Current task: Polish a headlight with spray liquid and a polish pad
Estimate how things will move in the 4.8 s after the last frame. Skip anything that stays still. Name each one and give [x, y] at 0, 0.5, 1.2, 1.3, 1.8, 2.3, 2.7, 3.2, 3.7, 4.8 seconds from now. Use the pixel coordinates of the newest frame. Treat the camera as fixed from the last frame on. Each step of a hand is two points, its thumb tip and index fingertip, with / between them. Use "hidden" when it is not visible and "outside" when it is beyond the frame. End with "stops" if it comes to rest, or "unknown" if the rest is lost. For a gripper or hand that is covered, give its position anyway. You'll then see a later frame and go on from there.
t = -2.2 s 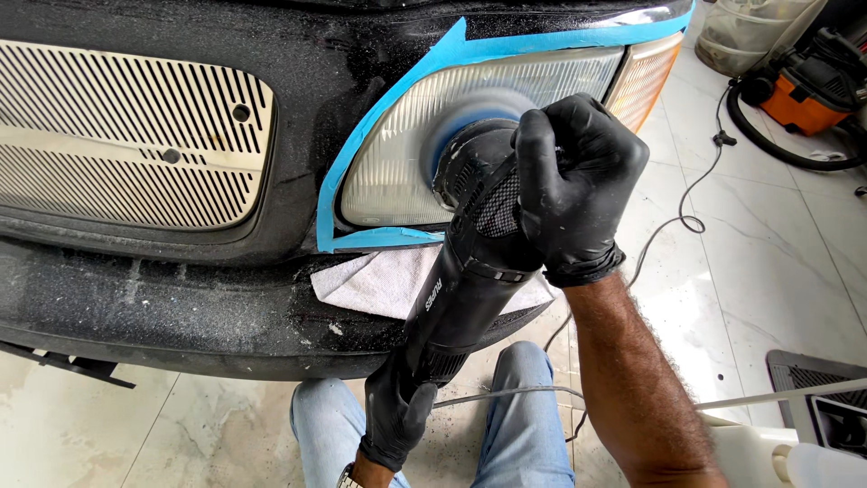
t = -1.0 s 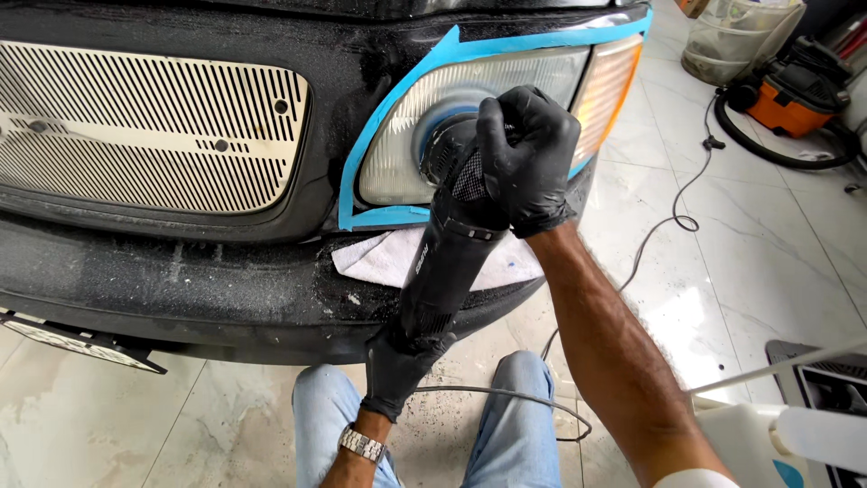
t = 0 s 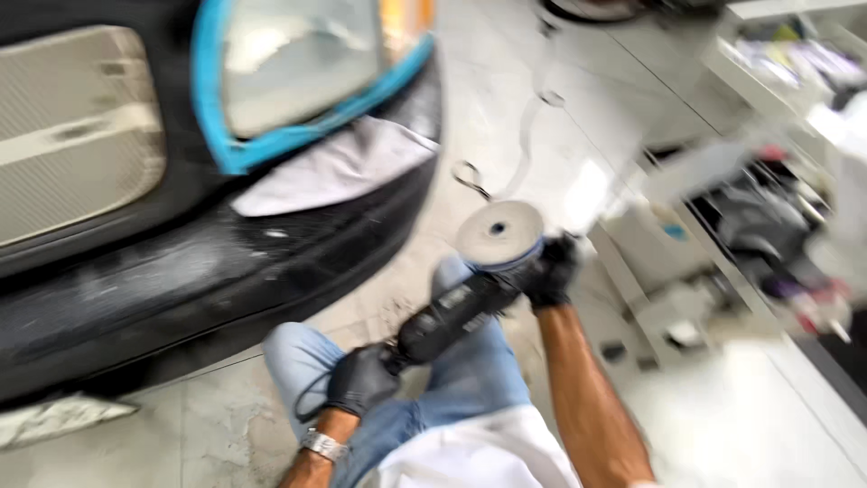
black Rupes polisher: [467, 298] [460, 319] [472, 318] [470, 320] [464, 318] [454, 317] stops
translucent spray bottle with grey trigger: [677, 319] [677, 319] [667, 317] [662, 321] [576, 296] [506, 159] [468, 118] [475, 122] [484, 118] [560, 219]
left hand: [393, 368]/[395, 364] [401, 367]/[391, 358] [412, 375]/[405, 368] [424, 380]/[405, 376] [395, 387]/[389, 378] [393, 382]/[388, 377] [394, 382]/[385, 377] [392, 383]/[386, 376] [393, 381]/[387, 376] [408, 379]/[393, 377]
right hand: [563, 234]/[569, 237] [566, 285]/[554, 273] [694, 276]/[710, 285] [690, 290]/[720, 288] [613, 210]/[611, 206] [441, 64]/[424, 57] [378, 24]/[376, 45] [405, 31]/[397, 32] outside/[437, 26] [600, 152]/[584, 151]

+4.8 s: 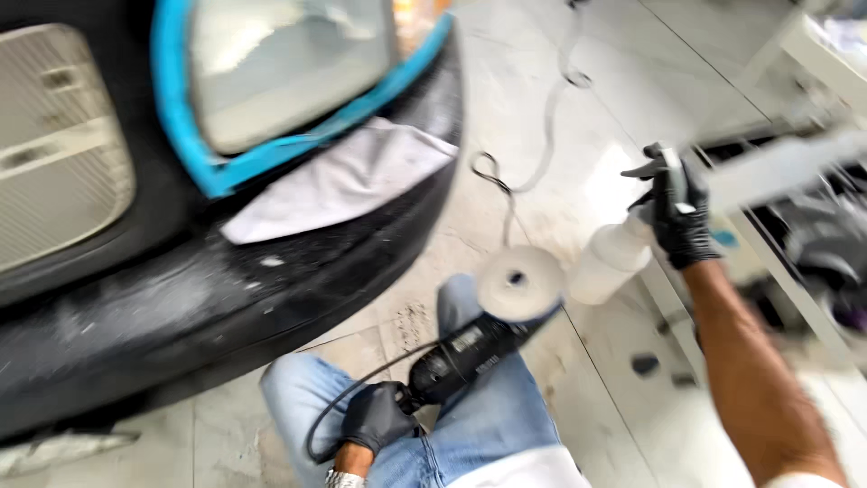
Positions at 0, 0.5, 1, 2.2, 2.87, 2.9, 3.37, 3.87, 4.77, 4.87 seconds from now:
black Rupes polisher: [478, 342] [464, 349] [461, 351] [512, 266] [496, 250] [491, 245] [383, 153] [328, 107] [327, 117] [317, 113]
translucent spray bottle with grey trigger: [614, 255] [735, 363] [741, 323] [758, 364] [758, 364] [758, 364] hidden hidden hidden hidden
left hand: [425, 414]/[408, 409] [408, 421]/[401, 401] [417, 417]/[406, 400] [456, 387]/[438, 383] [444, 386]/[424, 360] [443, 383]/[421, 355] [367, 303]/[340, 302] [325, 257]/[295, 269] [268, 248]/[283, 256] [262, 245]/[285, 263]
right hand: [664, 168]/[640, 163] [830, 328]/[824, 339] [814, 292]/[834, 314] [574, 161]/[586, 157] [549, 118]/[565, 107] [552, 103]/[568, 91] outside outside outside outside

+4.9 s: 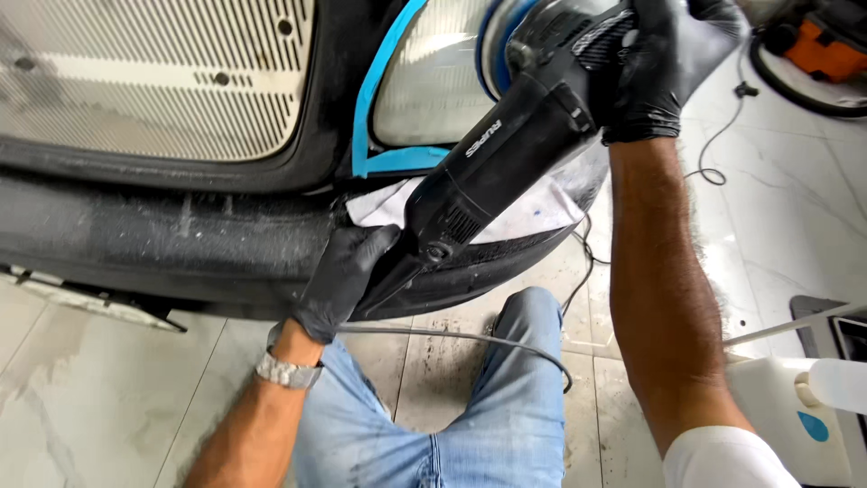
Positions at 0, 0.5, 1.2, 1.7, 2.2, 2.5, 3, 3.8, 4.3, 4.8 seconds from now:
black Rupes polisher: [515, 140] [527, 144] [563, 132] [591, 119] [574, 128] [599, 119] [561, 145] [571, 141] [550, 152] [574, 138]
left hand: [404, 234]/[413, 257] [468, 268]/[436, 252] [504, 271]/[463, 256] [529, 252]/[494, 245] [518, 263]/[481, 248] [548, 256]/[499, 233] [514, 279]/[470, 230] [525, 278]/[482, 237] [505, 283]/[464, 237] [532, 267]/[496, 236]
right hand: outside/[679, 21] outside/[631, 3] outside outside outside outside outside outside outside/[637, 14] outside

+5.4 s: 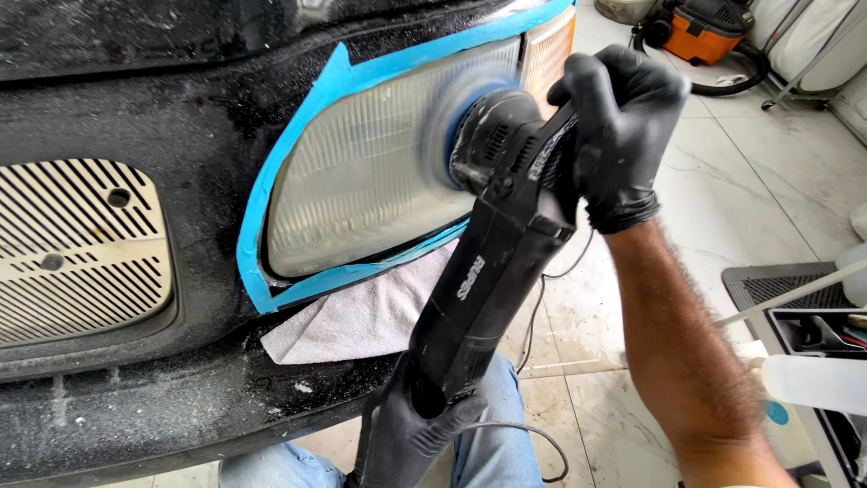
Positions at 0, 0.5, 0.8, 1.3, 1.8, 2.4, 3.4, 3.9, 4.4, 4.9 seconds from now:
black Rupes polisher: [499, 251] [497, 253] [494, 254] [475, 264] [458, 271] [435, 286] [382, 312] [374, 325] [384, 306] [401, 309]
left hand: [483, 399]/[445, 357] [482, 398]/[438, 351] [478, 399]/[434, 351] [461, 411]/[432, 361] [453, 418]/[432, 366] [425, 429]/[409, 379] [387, 451]/[375, 386] [379, 453]/[357, 380] [383, 446]/[365, 369] [397, 449]/[381, 382]
right hand: [577, 57]/[556, 89] [578, 61]/[558, 93] [574, 54]/[552, 85] [534, 64]/[513, 103] [509, 64]/[494, 113] [477, 87]/[464, 134] [390, 118]/[388, 163] [385, 154]/[380, 193] [411, 115]/[408, 153] [433, 127]/[424, 163]

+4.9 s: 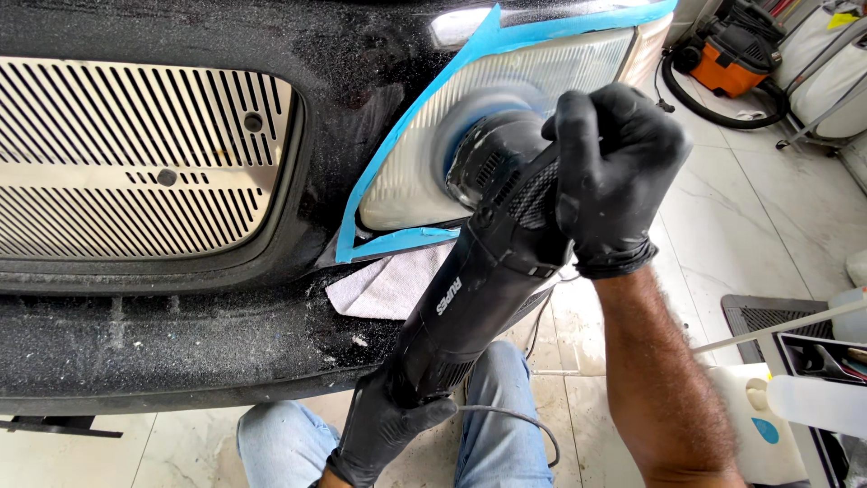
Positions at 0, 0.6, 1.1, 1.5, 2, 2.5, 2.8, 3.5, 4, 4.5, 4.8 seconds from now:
black Rupes polisher: [488, 268] [505, 267] [530, 253] [550, 231] [508, 272] [468, 290] [467, 291] [485, 276] [585, 230] [572, 253] [578, 249]
left hand: [455, 403]/[435, 342] [471, 400]/[442, 348] [492, 390]/[462, 345] [513, 374]/[479, 340] [458, 394]/[426, 338] [420, 406]/[404, 350] [417, 410]/[395, 356] [428, 401]/[395, 346] [527, 358]/[480, 338] [509, 363]/[467, 332] [512, 360]/[468, 325]
right hand: [578, 92]/[551, 128] [602, 99]/[576, 133] [638, 73]/[607, 107] [668, 52]/[636, 86] [624, 135]/[596, 157] [571, 166]/[549, 196] [572, 172]/[551, 203] [607, 136]/[580, 163] [717, 104]/[693, 132] [698, 159]/[665, 177] [703, 160]/[675, 179]

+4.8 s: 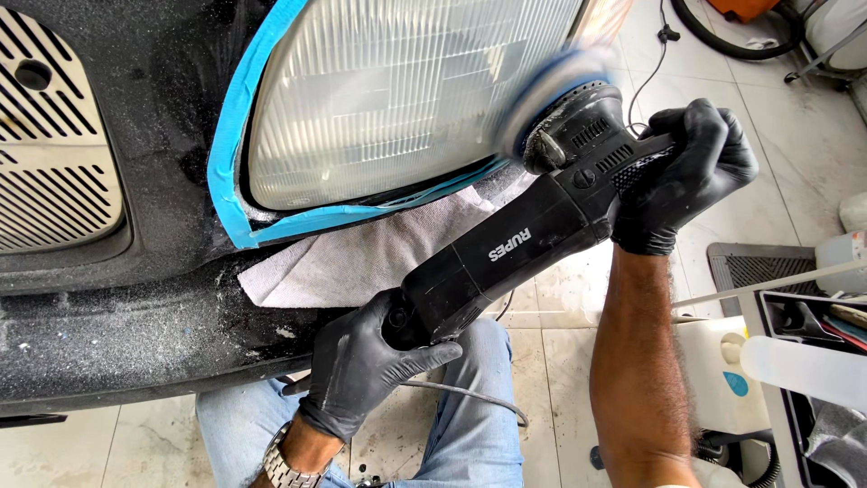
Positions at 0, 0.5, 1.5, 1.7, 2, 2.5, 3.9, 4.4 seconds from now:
black Rupes polisher: [536, 226] [538, 226] [538, 224] [532, 228] [537, 225] [517, 242] stops
left hand: [458, 354]/[413, 311] [457, 354]/[415, 311] [455, 354]/[408, 304] [451, 357]/[406, 311] [454, 355]/[406, 308] [432, 366]/[385, 319] [429, 362]/[385, 313] [425, 362]/[381, 308]
right hand: [699, 112]/[660, 137] [700, 109]/[662, 139] [699, 108]/[659, 133] [695, 113]/[655, 139] [696, 117]/[657, 139] [667, 136]/[638, 163] [674, 140]/[640, 164] [670, 141]/[642, 171]

